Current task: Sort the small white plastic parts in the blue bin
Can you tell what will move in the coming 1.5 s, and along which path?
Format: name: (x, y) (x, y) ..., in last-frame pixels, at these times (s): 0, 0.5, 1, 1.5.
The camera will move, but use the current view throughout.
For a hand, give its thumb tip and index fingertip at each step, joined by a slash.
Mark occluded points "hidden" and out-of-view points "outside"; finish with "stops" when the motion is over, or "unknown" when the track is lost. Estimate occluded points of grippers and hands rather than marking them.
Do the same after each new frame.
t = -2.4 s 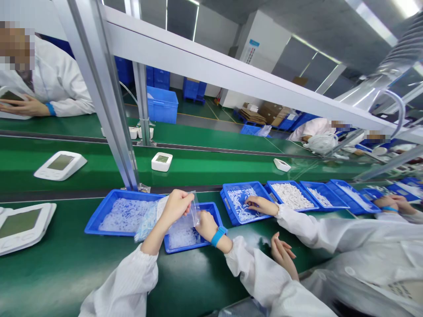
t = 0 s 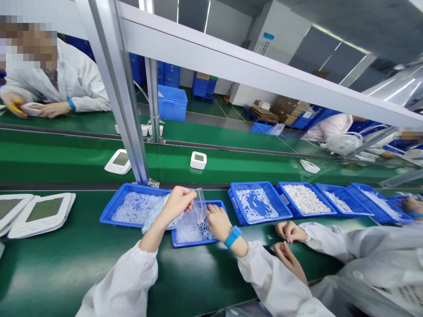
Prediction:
right hand: (210, 218)/(205, 215) (197, 222)/(194, 221) (204, 215)/(203, 218) (202, 219)/(199, 221)

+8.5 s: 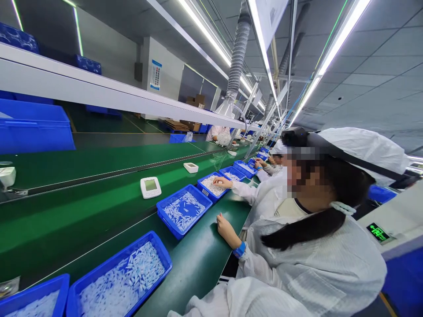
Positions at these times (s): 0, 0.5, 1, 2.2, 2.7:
clear zip bag of small pale parts: hidden (139, 306) hidden (136, 306) (139, 316)
right hand: (210, 223)/(209, 219) (211, 220)/(210, 217) outside/(145, 310) (142, 228)/(147, 237) (192, 223)/(189, 223)

